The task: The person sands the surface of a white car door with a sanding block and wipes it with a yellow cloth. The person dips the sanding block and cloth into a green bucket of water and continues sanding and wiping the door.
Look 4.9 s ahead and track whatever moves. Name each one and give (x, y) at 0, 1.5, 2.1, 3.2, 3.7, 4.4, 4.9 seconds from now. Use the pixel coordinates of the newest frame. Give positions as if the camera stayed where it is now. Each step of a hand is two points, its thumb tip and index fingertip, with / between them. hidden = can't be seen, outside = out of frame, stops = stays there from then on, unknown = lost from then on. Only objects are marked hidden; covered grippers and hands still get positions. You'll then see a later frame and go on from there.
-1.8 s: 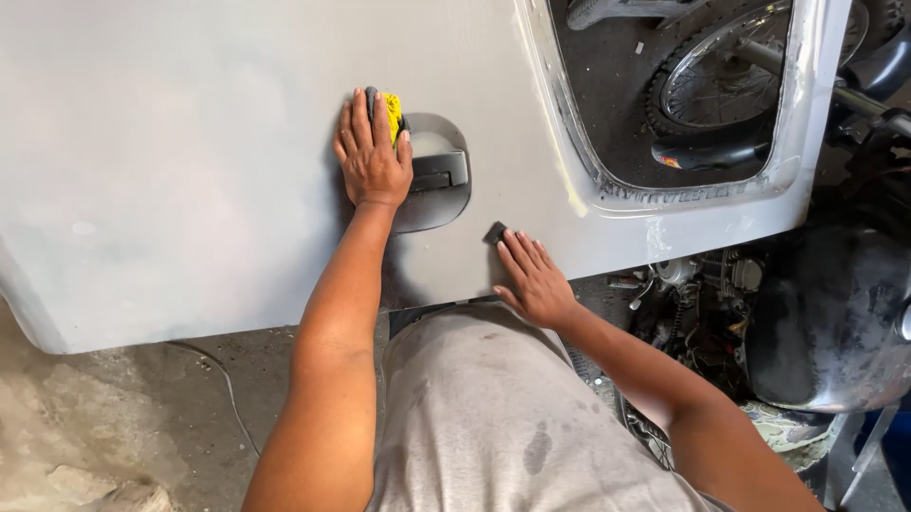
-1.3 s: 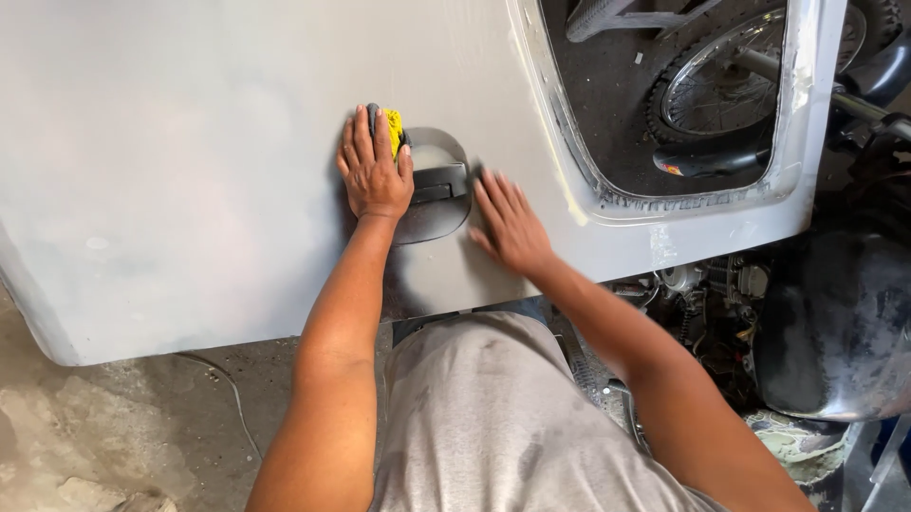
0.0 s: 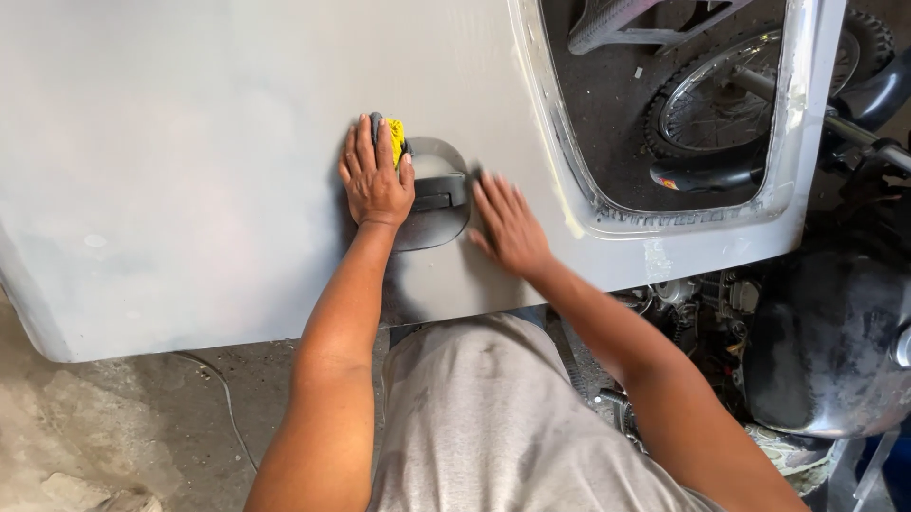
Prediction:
small black sanding block: (478, 175) (514, 98) (486, 69) (389, 324) (371, 319) (429, 304) (454, 301)
yellow and grey cloth: (390, 139) (395, 139) (395, 140) (365, 283) (312, 301) (324, 295) (385, 274)
left hand: (406, 156)/(381, 119) (410, 157)/(383, 121) (409, 158)/(384, 120) (369, 296)/(352, 269) (321, 314)/(300, 291) (334, 306)/(314, 283) (388, 293)/(378, 263)
right hand: (466, 233)/(478, 184) (485, 147)/(517, 103) (462, 130)/(488, 78) (407, 361)/(404, 316) (368, 363)/(375, 321) (429, 340)/(433, 305) (450, 340)/(456, 306)

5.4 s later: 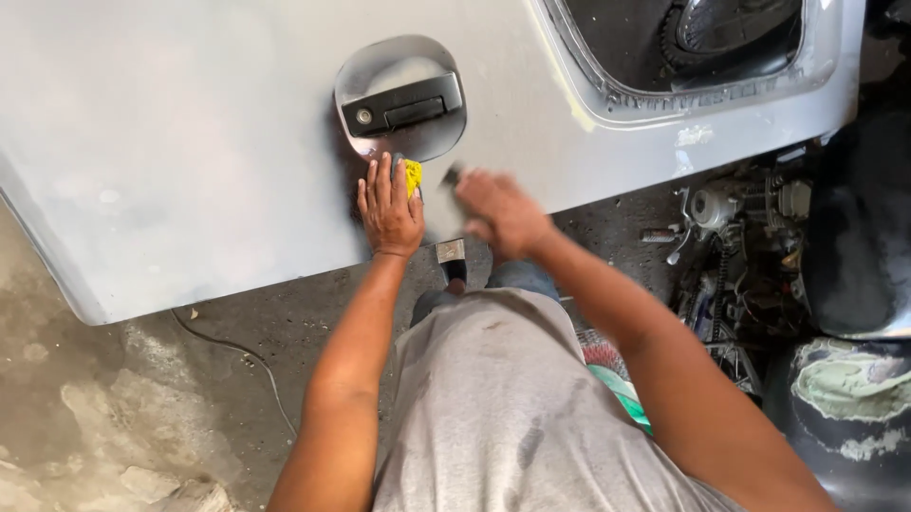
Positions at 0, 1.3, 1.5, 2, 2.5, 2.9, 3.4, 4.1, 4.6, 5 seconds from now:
small black sanding block: (454, 176) (377, 229) (356, 241) (419, 282) (476, 329) (513, 326) (566, 365) (623, 365) (636, 365) (649, 378)
yellow and grey cloth: (407, 175) (327, 262) (301, 299) (375, 385) (496, 450) (549, 395) (599, 356) (689, 465) stops
left hand: (415, 194)/(398, 158) (353, 242)/(355, 219) (332, 238)/(342, 219) (395, 290)/(415, 281) (473, 343)/(492, 338) (521, 294)/(540, 295) (567, 281)/(573, 277) (631, 365)/(640, 364) (639, 355)/(641, 351) (657, 384)/(669, 387)
right hand: (468, 226)/(462, 181) (383, 248)/(386, 222) (348, 255)/(362, 232) (397, 294)/(420, 282) (452, 329)/(486, 320) (493, 319)/(522, 320) (548, 357)/(571, 358) (609, 367)/(627, 356) (631, 374)/(642, 370) (635, 372)/(650, 371)

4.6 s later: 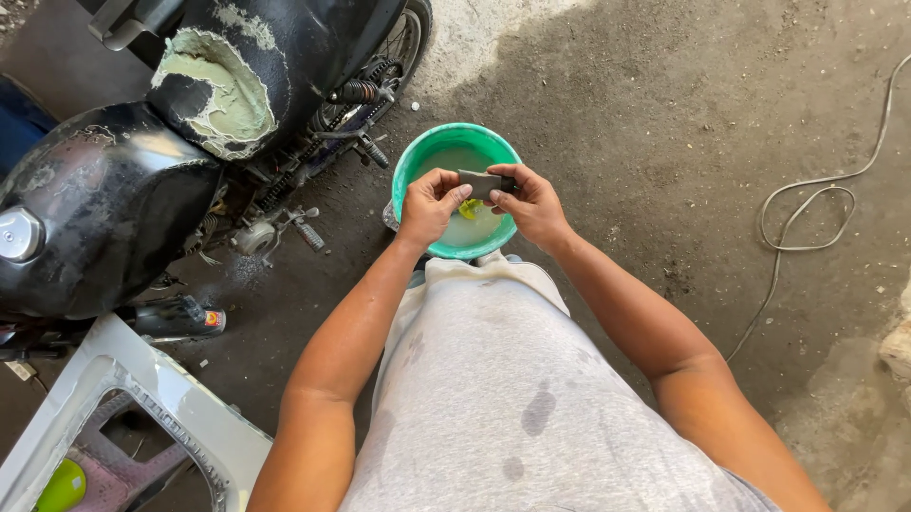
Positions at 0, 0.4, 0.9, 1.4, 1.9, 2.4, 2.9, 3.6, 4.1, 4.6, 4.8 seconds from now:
small black sanding block: (484, 185) (481, 177) (482, 181) (479, 184) (488, 200) (488, 206) (477, 211) (485, 226) (519, 108) (496, 92) (502, 73)
yellow and grey cloth: (470, 208) (470, 208) (470, 208) (470, 208) (470, 208) (470, 208) (470, 208) (470, 208) (470, 208) (517, 56) (527, 76)
left hand: (466, 188)/(464, 183) (470, 183)/(469, 161) (471, 189)/(468, 183) (473, 191)/(467, 175) (480, 205)/(478, 195) (478, 207)/(480, 201) (460, 206)/(468, 209) (475, 229)/(476, 228) (509, 115)/(509, 114) (498, 97)/(493, 99) (500, 86)/(497, 87)
right hand: (493, 194)/(490, 171) (493, 184)/(486, 161) (490, 189)/(491, 153) (486, 187)/(490, 176) (492, 201)/(498, 191) (490, 206)/(490, 190) (481, 211)/(478, 200) (495, 223)/(488, 212) (527, 106)/(523, 90) (508, 126)/(509, 92) (519, 133)/(516, 103)

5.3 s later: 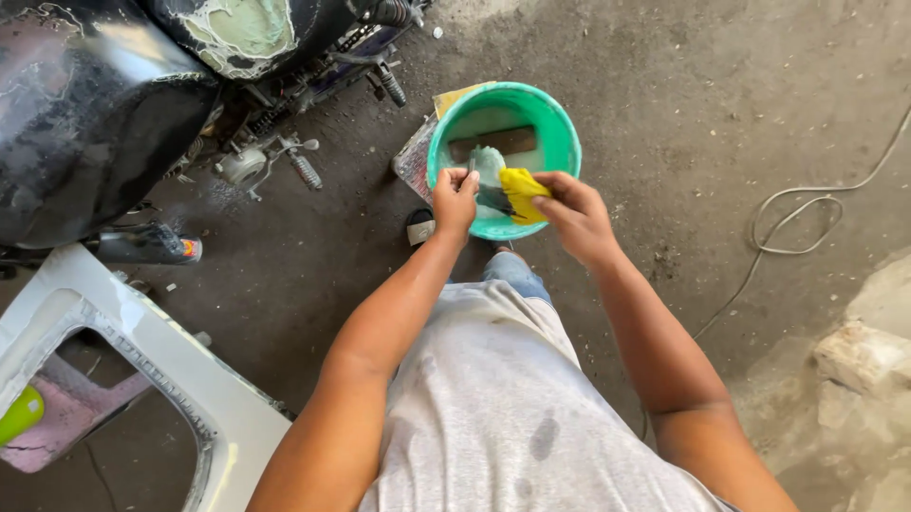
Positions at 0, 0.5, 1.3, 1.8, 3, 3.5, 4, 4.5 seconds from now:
small black sanding block: (471, 169) (467, 238) (378, 360) (306, 412) (222, 404) (242, 467) (218, 407) (205, 416)
yellow and grey cloth: (518, 195) (429, 321) outside outside outside outside outside outside
left hand: (477, 174)/(470, 173) (473, 245)/(463, 244) (377, 357)/(373, 354) (313, 410)/(313, 413) (229, 399)/(227, 406) (244, 461)/(247, 464) (230, 414)/(226, 413) (216, 418)/(213, 418)
right hand: (536, 201)/(532, 183) (486, 214)/(471, 221) (370, 316)/(370, 302) (308, 392)/(284, 380) (219, 350)/(200, 354) (257, 442)/(242, 452) (208, 375)/(187, 374) (200, 368)/(178, 363)

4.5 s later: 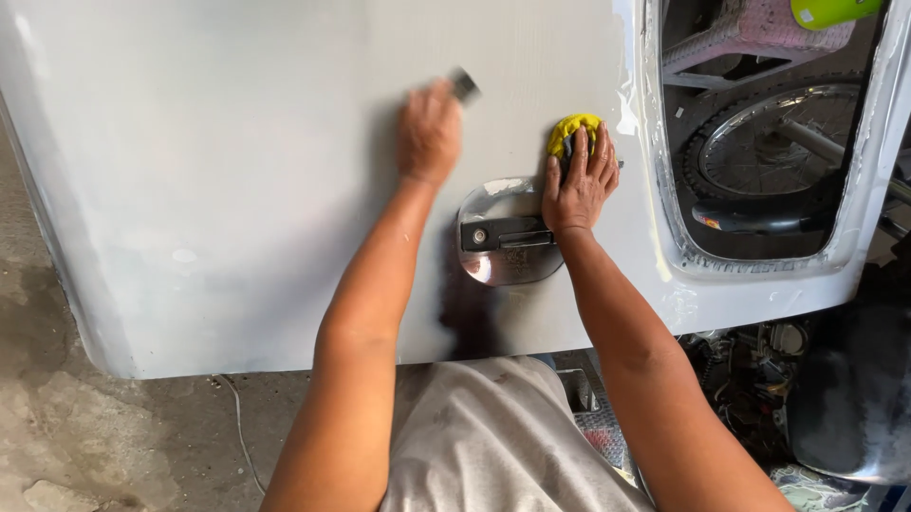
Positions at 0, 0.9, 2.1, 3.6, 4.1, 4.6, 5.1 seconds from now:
small black sanding block: (461, 87) (422, 49) (435, 123) (450, 168) (429, 97) (425, 75) (444, 140)
left hand: (451, 110)/(451, 99) (437, 75)/(435, 53) (429, 148)/(430, 145) (440, 187)/(439, 179) (442, 126)/(442, 123) (429, 99)/(424, 81) (443, 162)/(441, 155)

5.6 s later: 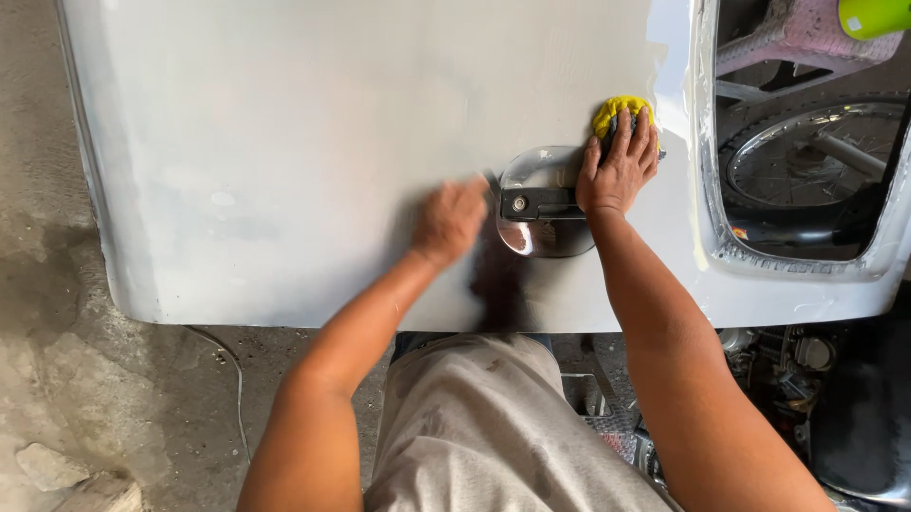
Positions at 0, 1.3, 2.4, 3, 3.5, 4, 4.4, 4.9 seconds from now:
small black sanding block: (487, 185) (483, 204) (448, 206) (467, 274) (467, 266) (456, 225) (488, 308) (480, 316)
yellow and grey cloth: (623, 119) (625, 121) (575, 163) (465, 163) (453, 65) (552, 229) stops
left hand: (480, 211)/(482, 200) (477, 227)/(482, 205) (438, 222)/(441, 207) (453, 291)/(457, 285) (459, 290)/(462, 279) (445, 245)/(448, 234) (477, 322)/(481, 317) (467, 336)/(473, 328)
right hand: (594, 143)/(624, 109) (598, 144)/(627, 111) (562, 177)/(576, 154) (473, 191)/(458, 163) (441, 108)/(438, 63) (536, 252)/(544, 226) (531, 258)/(547, 226) (529, 262)/(549, 230)

